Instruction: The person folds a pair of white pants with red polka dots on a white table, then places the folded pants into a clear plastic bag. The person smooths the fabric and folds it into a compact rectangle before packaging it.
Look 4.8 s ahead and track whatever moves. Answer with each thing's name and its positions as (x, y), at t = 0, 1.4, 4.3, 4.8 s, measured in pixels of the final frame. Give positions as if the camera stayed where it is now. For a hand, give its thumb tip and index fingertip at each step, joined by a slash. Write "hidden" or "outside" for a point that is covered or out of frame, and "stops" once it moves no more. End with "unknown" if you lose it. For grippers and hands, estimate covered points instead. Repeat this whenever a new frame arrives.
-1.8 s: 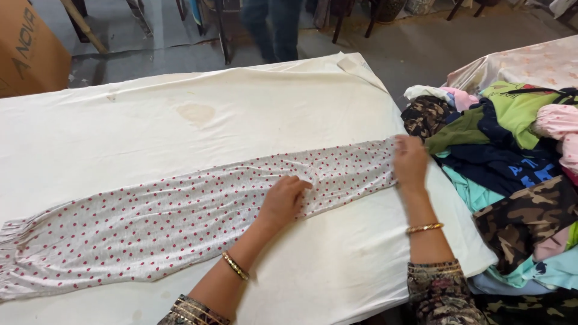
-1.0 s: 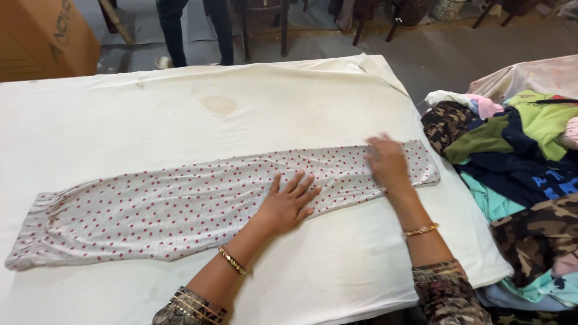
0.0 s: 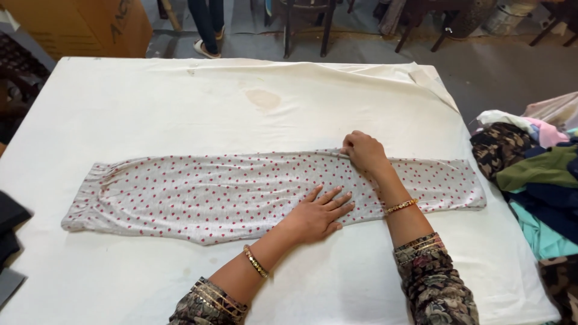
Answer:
left hand: (340, 226)/(352, 205) (228, 204)/(222, 177) outside unknown
right hand: (340, 151)/(345, 150) (396, 189)/(397, 166) (457, 179)/(464, 164) (453, 180)/(461, 165)

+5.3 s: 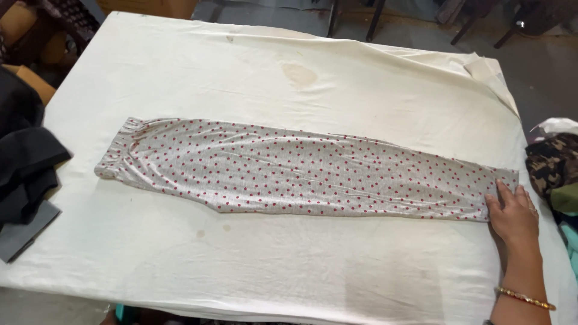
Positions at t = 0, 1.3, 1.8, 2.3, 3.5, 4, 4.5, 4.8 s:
white pants with red polka dots: (303, 175) (303, 175) (302, 177) (301, 113) (293, 173) (294, 172) (298, 171) (305, 173)
right hand: (488, 195)/(500, 180) (483, 178)/(500, 163) (505, 184)/(506, 171) (540, 159)/(538, 151) (315, 207)/(313, 201) (317, 206)/(316, 201) (318, 208)/(318, 203) (317, 201)/(313, 196)

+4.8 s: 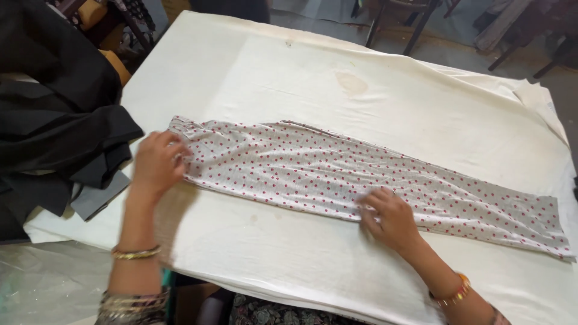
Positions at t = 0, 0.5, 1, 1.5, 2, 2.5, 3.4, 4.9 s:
white pants with red polka dots: (348, 179) (341, 176) (336, 179) (334, 182) (334, 182) (323, 181) (318, 180) (344, 186)
left hand: (188, 161)/(193, 157) (283, 140)/(292, 134) (290, 125)/(286, 127) (385, 222)/(400, 201) (415, 218)/(430, 205) (276, 153)/(276, 129) (368, 192)/(368, 153) (357, 194)/(358, 167)
right hand: (359, 208)/(355, 202) (376, 160)/(379, 142) (503, 198)/(507, 192) (393, 242)/(399, 207) (429, 219)/(436, 195) (528, 216)/(559, 213) (425, 178)/(433, 170) (386, 196)/(397, 172)

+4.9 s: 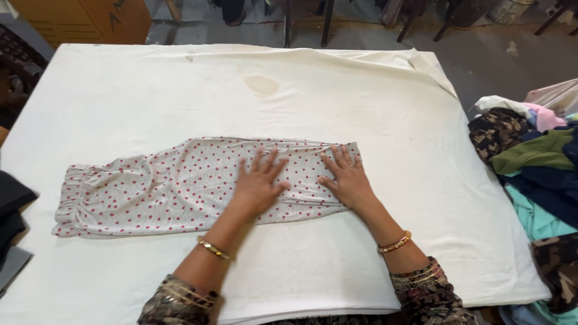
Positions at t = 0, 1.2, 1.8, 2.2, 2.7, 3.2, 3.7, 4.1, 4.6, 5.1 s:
white pants with red polka dots: (217, 185) (217, 185) (251, 183) (251, 182) (249, 182) (247, 184) (247, 184) (247, 184) (247, 185) (205, 188)
left hand: (290, 183)/(287, 158) (179, 186)/(166, 167) (238, 177)/(235, 165) (301, 154)/(296, 141) (246, 151)/(236, 138) (290, 178)/(298, 158) (275, 182)/(262, 151) (274, 185)/(268, 156) (244, 162)/(244, 144) (146, 146)/(190, 148)
right hand: (320, 178)/(325, 152) (385, 157)/(397, 130) (302, 187)/(300, 155) (316, 176)/(310, 152) (249, 193)/(245, 162) (305, 185)/(302, 157) (336, 180)/(345, 149) (349, 171)/(356, 145) (362, 176)/(375, 146) (210, 161)/(209, 115)

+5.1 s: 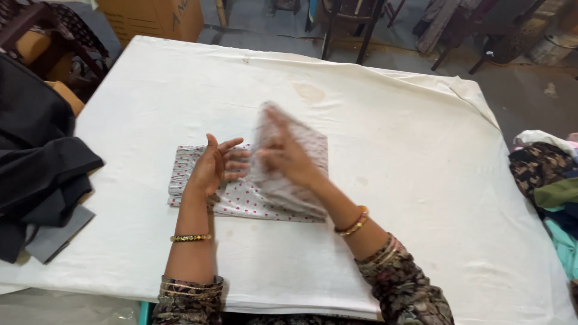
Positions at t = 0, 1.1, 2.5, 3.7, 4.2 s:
white pants with red polka dots: (262, 179) (286, 164) (323, 176) (321, 180) (357, 119)
left hand: (210, 134)/(244, 142) (249, 159)/(240, 140) (343, 212)/(353, 192) (280, 166)/(264, 162) (288, 127)/(292, 98)
right hand: (267, 155)/(273, 114) (324, 167)/(335, 129) (346, 164)/(350, 143) (360, 165)/(379, 141) (412, 143)/(430, 112)

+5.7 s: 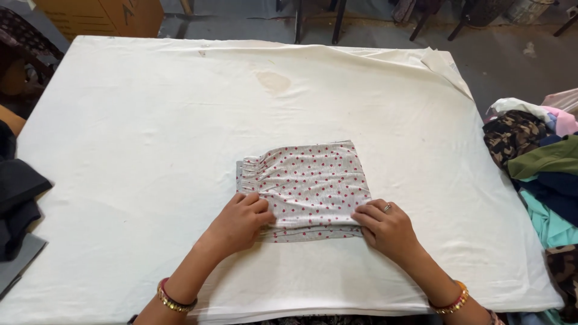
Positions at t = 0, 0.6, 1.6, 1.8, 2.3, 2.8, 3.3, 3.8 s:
white pants with red polka dots: (305, 191) (308, 192) (308, 190) (311, 189) (317, 175) (306, 173) stops
left hand: (257, 227)/(269, 221) (298, 186)/(295, 158) (267, 159)/(253, 143) (268, 160)/(256, 150) (262, 167)/(265, 142) (289, 205)/(288, 173) (280, 228)/(284, 193) outside
right hand: (360, 226)/(354, 217) (319, 184)/(319, 157) unknown

